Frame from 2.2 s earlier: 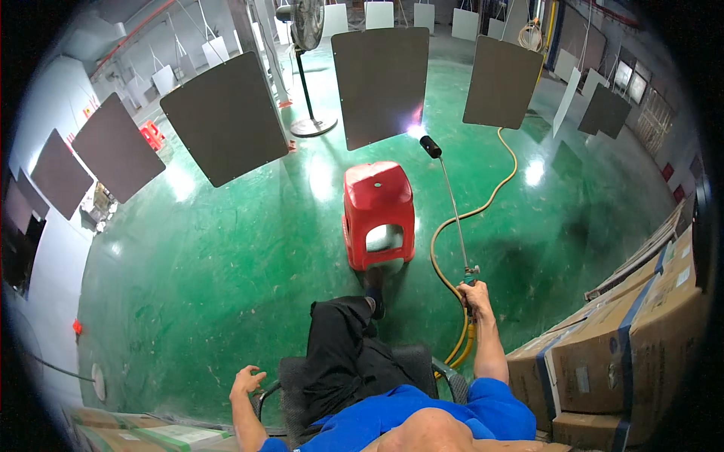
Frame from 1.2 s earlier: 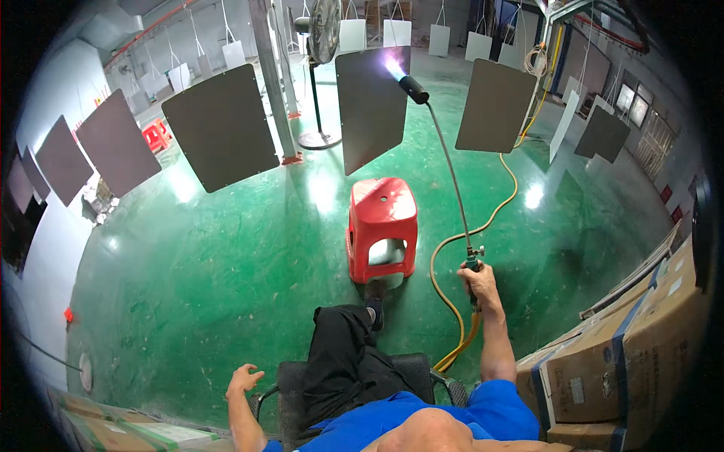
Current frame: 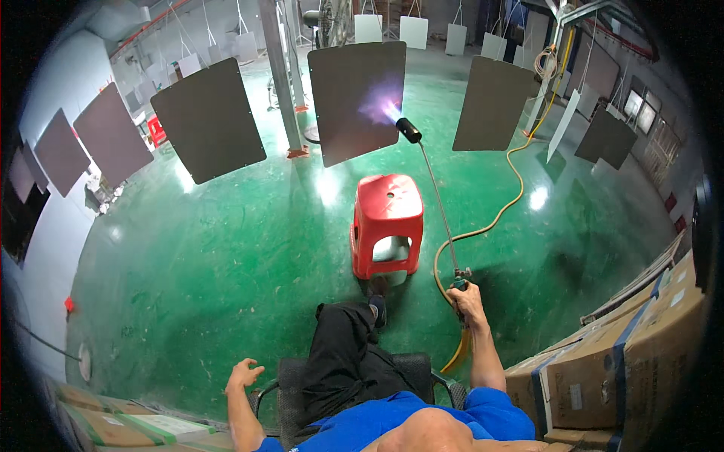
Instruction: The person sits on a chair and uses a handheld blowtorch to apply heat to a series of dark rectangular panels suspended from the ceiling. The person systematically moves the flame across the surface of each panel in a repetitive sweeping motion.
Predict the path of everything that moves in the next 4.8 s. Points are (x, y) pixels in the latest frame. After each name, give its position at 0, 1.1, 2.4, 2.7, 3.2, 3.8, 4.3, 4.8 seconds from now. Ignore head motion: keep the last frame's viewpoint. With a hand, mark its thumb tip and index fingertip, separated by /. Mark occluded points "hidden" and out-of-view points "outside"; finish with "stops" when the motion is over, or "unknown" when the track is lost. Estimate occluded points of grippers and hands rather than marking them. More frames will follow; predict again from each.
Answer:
long-wand gas blowtorch: (441, 206) (390, 202) (486, 187) (477, 193) (455, 220) (453, 234) (476, 235) (491, 201)
left hand: (262, 370)/(253, 364) (265, 366)/(255, 360) (306, 359)/(297, 357) (306, 358)/(297, 357) (306, 358)/(297, 357) (306, 357)/(296, 357) (303, 363)/(292, 355) (261, 375)/(249, 366)
right hand: (450, 291)/(453, 292) (429, 294)/(434, 290) (472, 278)/(477, 277) (468, 280)/(473, 278) (455, 306)/(460, 305) (454, 313)/(458, 316) (466, 306)/(469, 309) (480, 280)/(483, 282)

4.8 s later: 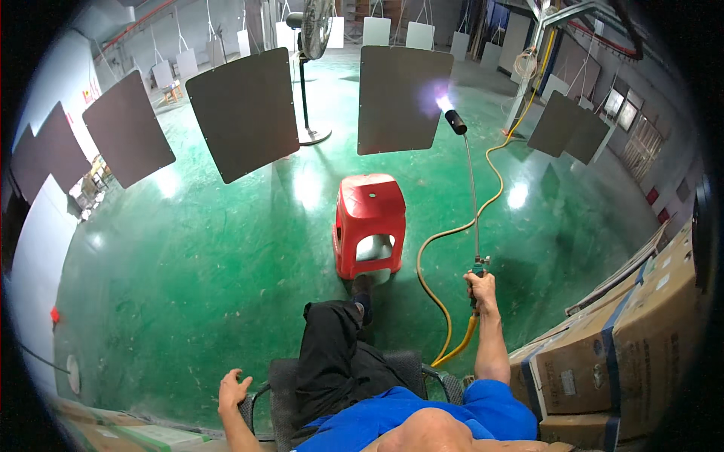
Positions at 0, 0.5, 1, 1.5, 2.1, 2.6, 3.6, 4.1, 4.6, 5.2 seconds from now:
long-wand gas blowtorch: (474, 198) (474, 179) (439, 186) (430, 224) (442, 201) (417, 166) (380, 218) (395, 234) (422, 211) (486, 181)
left hand: (251, 378)/(239, 369) (257, 375)/(247, 367) (255, 376)/(246, 369) (254, 377)/(245, 370) (258, 373)/(248, 364) (265, 373)/(254, 363) (266, 374)/(255, 363) (262, 374)/(251, 362) (341, 325)/(333, 308) (384, 358)/(379, 347)
right hand: (466, 274)/(469, 276) (466, 262)/(470, 261) (448, 284)/(451, 282) (443, 305)/(447, 305) (447, 288)/(451, 287) (432, 268)/(436, 265) (419, 304)/(424, 301) (420, 308)/(427, 306) (434, 294)/(438, 292) (474, 277)/(478, 277)

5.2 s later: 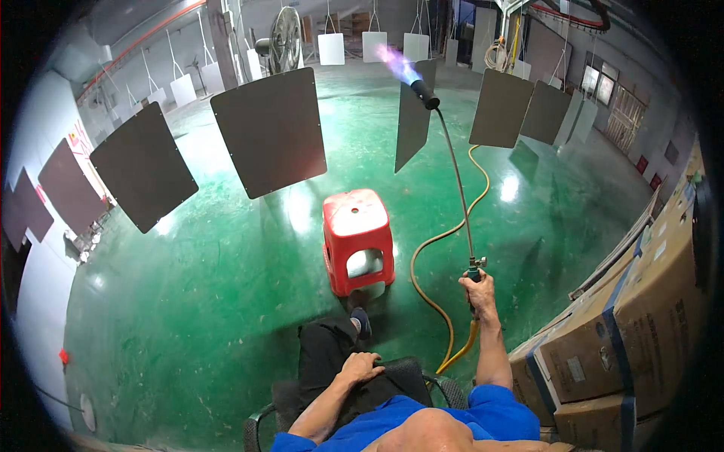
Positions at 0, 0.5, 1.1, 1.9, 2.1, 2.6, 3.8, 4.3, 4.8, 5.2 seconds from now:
long-wand gas blowtorch: (459, 181) (452, 200) (444, 198) (428, 250) (426, 254) (430, 236) (435, 174) (415, 181) (404, 232) (405, 217)
left hand: (383, 369)/(378, 359) (379, 367)/(376, 356) (253, 397)/(241, 391) (255, 415)/(246, 415) stops
right hand: (461, 278)/(465, 277) (456, 294)/(460, 292) (452, 290)/(455, 288) (443, 330)/(447, 327) (442, 330)/(445, 327) (441, 303)/(443, 304) (443, 244)/(447, 243) (436, 268)/(439, 266) (431, 307)/(434, 305) (425, 288)/(427, 290)

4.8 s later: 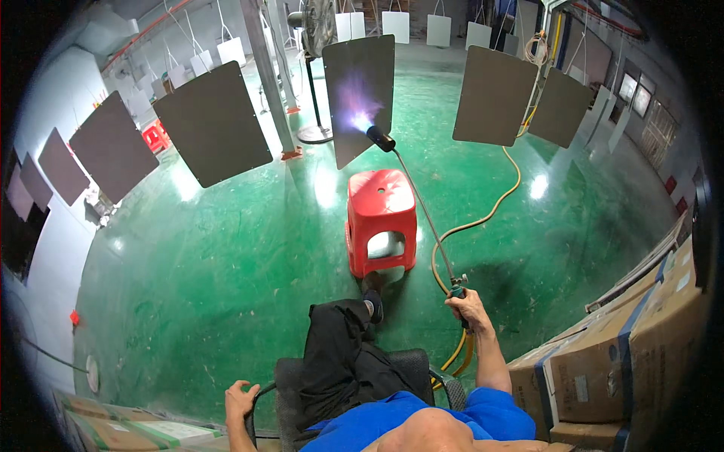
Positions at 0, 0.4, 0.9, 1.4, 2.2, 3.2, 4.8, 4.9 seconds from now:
long-wand gas blowtorch: (429, 218) (432, 203) (423, 176) (396, 174) (393, 223) (470, 167) (450, 224) (459, 226)
left hand: (257, 388)/(247, 385) (259, 388)/(246, 384) (258, 379)/(251, 380) (258, 379)/(252, 380) (258, 380)/(251, 380) (264, 374)/(251, 364) stops
right hand: (447, 300)/(451, 299) (444, 280)/(446, 282) (441, 269)/(444, 265) (428, 275)/(431, 269) (429, 298)/(433, 296) (465, 262)/(469, 261) (454, 300)/(457, 302) (458, 302)/(462, 304)

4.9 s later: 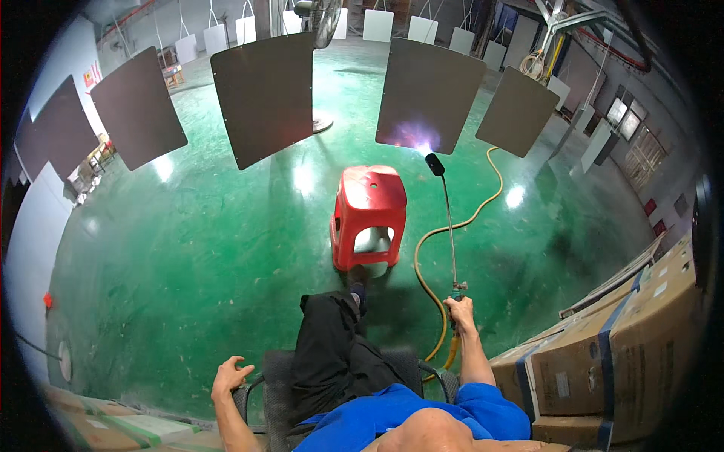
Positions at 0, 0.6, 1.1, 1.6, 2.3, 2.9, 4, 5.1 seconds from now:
long-wand gas blowtorch: (450, 227) (469, 215) (480, 178) (447, 167) (435, 209) (446, 190) (388, 204) (425, 208)
right hand: (446, 300)/(449, 302) (459, 290)/(461, 293) (467, 258)/(471, 258) (447, 260)/(452, 259) (443, 297)/(448, 295) (446, 274)/(450, 274) (419, 285)/(424, 281) (443, 295)/(449, 291)

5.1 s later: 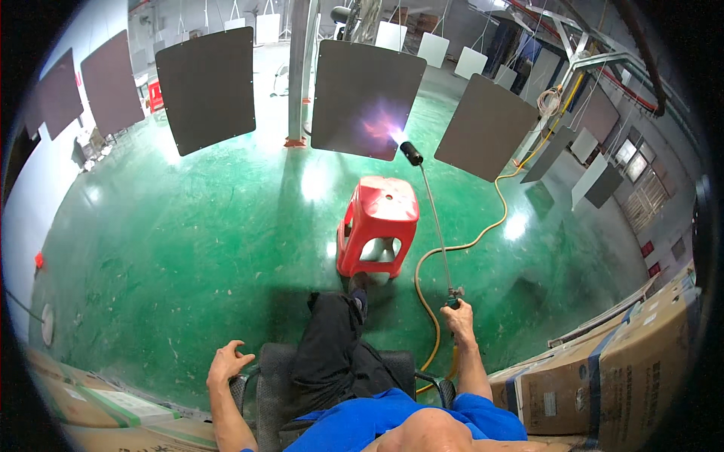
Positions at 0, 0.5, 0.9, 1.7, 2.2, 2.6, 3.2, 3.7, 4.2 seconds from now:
long-wand gas blowtorch: (438, 224) (459, 192) (497, 192) (478, 188) (445, 226) (451, 245) (474, 255) (495, 216) (478, 185)
right hand: (445, 308)/(450, 305) (452, 280)/(457, 280) (476, 268)/(479, 269) (466, 263)/(470, 264) (443, 296)/(449, 297) (444, 313)/(449, 315) (458, 322)/(461, 326) (474, 289)/(477, 292) (463, 266)/(467, 267)

